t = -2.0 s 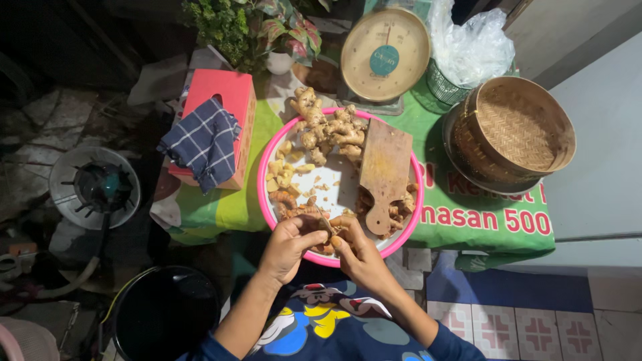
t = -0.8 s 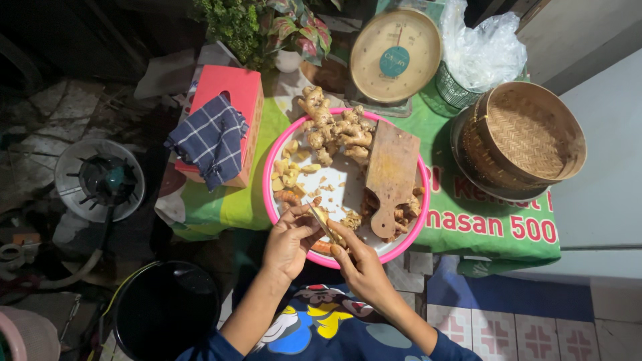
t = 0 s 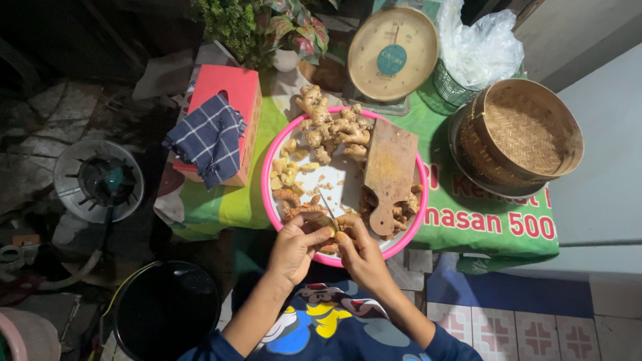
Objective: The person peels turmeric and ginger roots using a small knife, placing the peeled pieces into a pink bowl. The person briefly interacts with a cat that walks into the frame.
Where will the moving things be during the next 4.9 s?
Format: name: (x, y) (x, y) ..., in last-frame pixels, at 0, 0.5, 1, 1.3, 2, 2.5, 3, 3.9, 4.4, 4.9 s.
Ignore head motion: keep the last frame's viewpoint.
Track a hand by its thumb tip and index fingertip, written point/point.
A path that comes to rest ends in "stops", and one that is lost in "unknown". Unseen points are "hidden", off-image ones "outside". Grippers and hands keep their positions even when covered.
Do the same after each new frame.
small kitchen knife: (334, 220) (329, 231) (331, 230) (334, 230) (335, 229) (328, 231) (329, 230) (329, 228) (330, 229) (334, 220)
pale yellow ginger piece: (334, 233) (323, 218) (324, 224) (327, 225) (321, 216) (318, 214) (321, 218) (323, 214) (326, 218) (330, 224)
left hand: (325, 229)/(322, 215) (317, 230)/(320, 208) (321, 230)/(322, 213) (324, 230)/(329, 214) (313, 221)/(313, 208) (313, 227)/(312, 210) (316, 229)/(314, 213) (319, 228)/(321, 207) (320, 230)/(323, 211) (329, 230)/(331, 219)
right hand: (338, 233)/(333, 221) (335, 245)/(332, 220) (338, 242)/(334, 227) (340, 235)/(335, 227) (338, 240)/(335, 217) (330, 244)/(330, 224) (332, 244)/(332, 222) (335, 242)/(331, 219) (336, 243)/(331, 219) (336, 234)/(335, 221)

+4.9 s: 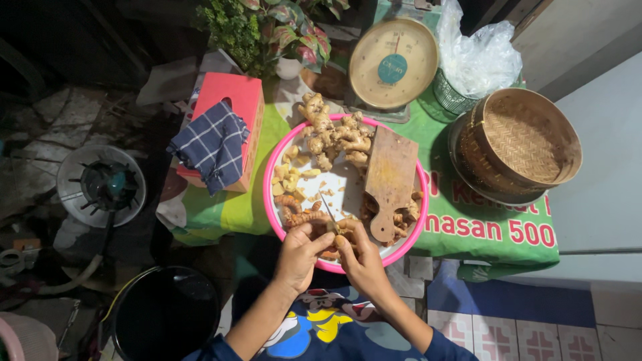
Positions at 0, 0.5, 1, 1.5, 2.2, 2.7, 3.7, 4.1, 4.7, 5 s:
small kitchen knife: (335, 226) (335, 229) (335, 234) (345, 230) (326, 238) (326, 236) (328, 238) stops
pale yellow ginger piece: (331, 230) (331, 230) (329, 231) (326, 233) (317, 220) (318, 222) (321, 224) (322, 225) (326, 229) (326, 230)
left hand: (330, 235)/(332, 224) (327, 236)/(330, 224) (324, 238)/(330, 223) (317, 233)/(331, 220) (309, 227)/(314, 209) (311, 232)/(316, 216) (316, 235)/(320, 216) (318, 237)/(322, 217) (322, 235)/(328, 220) (324, 237)/(330, 221)
right hand: (337, 239)/(336, 227) (340, 239)/(337, 226) (340, 244)/(335, 227) (352, 235)/(342, 225) (330, 254)/(327, 227) (330, 250)/(330, 231) (333, 253)/(330, 230) (333, 252)/(331, 229) (340, 245)/(335, 225) (336, 247)/(333, 229)

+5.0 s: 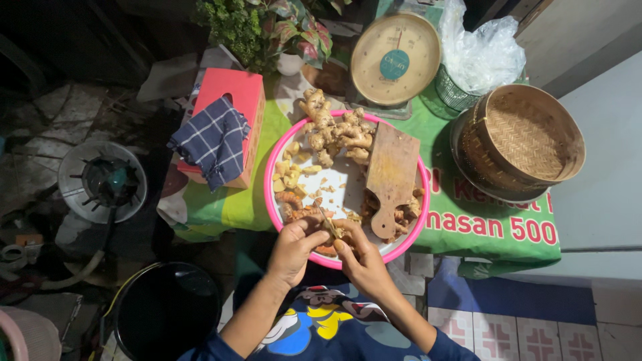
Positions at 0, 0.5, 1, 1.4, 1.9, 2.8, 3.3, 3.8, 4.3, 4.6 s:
left hand: (326, 233)/(331, 217) (320, 225)/(325, 205) (320, 231)/(322, 209) (324, 232)/(326, 213) (322, 227)/(328, 208) (319, 234)/(327, 213) (320, 230)/(326, 208) (322, 231)/(325, 216) stops
right hand: (337, 244)/(334, 225) (349, 234)/(339, 217) (336, 251)/(333, 227) (335, 244)/(335, 231) (350, 232)/(339, 223) (336, 250)/(334, 225) (335, 249)/(331, 225) (334, 243)/(332, 226) (334, 244)/(331, 223) (336, 237)/(334, 218)

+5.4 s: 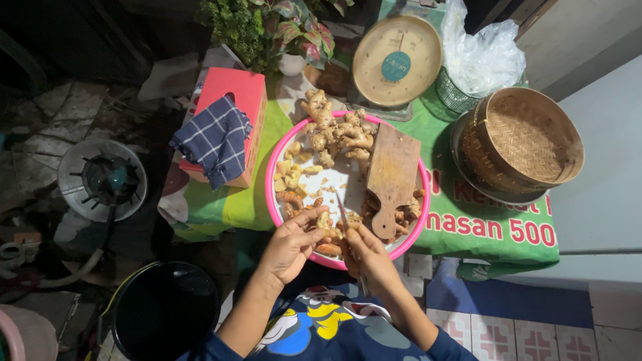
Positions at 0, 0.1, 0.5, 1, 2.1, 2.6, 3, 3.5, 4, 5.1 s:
small kitchen knife: (346, 227) (339, 234) (330, 236) (332, 236) (350, 222) (332, 236) (331, 230) (334, 226) (333, 231) (346, 227)
pale yellow ginger piece: (323, 221) (323, 221) (321, 218) (324, 222) (328, 222) (322, 215) (325, 220) (328, 231) stops
left hand: (321, 230)/(326, 210) (319, 229)/(324, 211) (319, 234)/(324, 208) (321, 235)/(325, 213) (321, 227)/(328, 213) (319, 229)/(321, 207) (322, 231)/(326, 216) (325, 230)/(331, 220) (324, 230)/(328, 221) (330, 238)/(335, 226)
right hand: (349, 230)/(338, 227) (344, 234)/(341, 229) (333, 251)/(329, 227) (336, 249)/(332, 224) (355, 225)/(341, 218) (333, 248)/(330, 224) (333, 243)/(332, 225) (338, 237)/(334, 219) (338, 244)/(335, 224) (350, 234)/(339, 217)

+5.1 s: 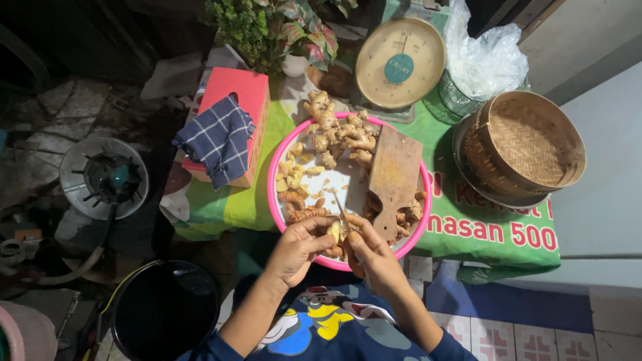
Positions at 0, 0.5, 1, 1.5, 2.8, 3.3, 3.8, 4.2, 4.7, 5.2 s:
small kitchen knife: (347, 227) (344, 234) (339, 235) (348, 226) (340, 235) (356, 221) (353, 233) (368, 221) (367, 223) (370, 216)
pale yellow ginger piece: (333, 232) (335, 232) (328, 223) (333, 229) (331, 228) (311, 212) (288, 202) (282, 202) stops
left hand: (332, 238)/(337, 226) (334, 241)/(339, 224) (326, 234)/(330, 210) (332, 239)/(335, 218) (332, 240)/(331, 221) (313, 221)/(313, 204) (290, 209)/(286, 194) (329, 232)/(338, 226) (332, 250)/(340, 245) (340, 228)/(339, 212)
right hand: (352, 234)/(341, 217) (347, 235)/(342, 219) (345, 243)/(340, 221) (355, 234)/(346, 222) (345, 242)/(340, 220) (362, 228)/(349, 233) (349, 247)/(353, 237) (363, 242)/(363, 236) (364, 241)/(362, 233) (357, 233)/(353, 212)

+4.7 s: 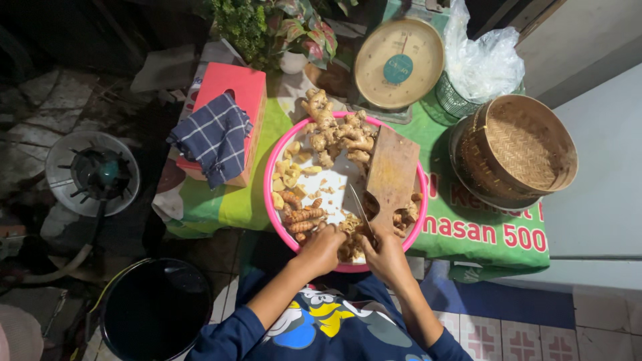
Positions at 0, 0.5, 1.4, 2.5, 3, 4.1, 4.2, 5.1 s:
small kitchen knife: (365, 220) (368, 213) (337, 230) (335, 227) (340, 227) (342, 229) (340, 221) (336, 232)
small brown root piece: hidden (328, 215) (331, 210) (330, 216) (333, 223) (335, 224) (331, 229) (331, 211)
left hand: (330, 247)/(338, 242) (338, 224)/(337, 209) (328, 223)/(332, 198) (328, 229)/(330, 210) (331, 233)/(338, 210) (334, 234)/(336, 216) (332, 234)/(336, 214) (321, 226)/(329, 199)
right hand: (362, 237)/(360, 230) (355, 229)/(351, 209) (344, 249)/(341, 217) (339, 241)/(341, 221) (344, 239)/(340, 228) (346, 235)/(342, 223) (349, 232)/(340, 225) (338, 250)/(336, 222)

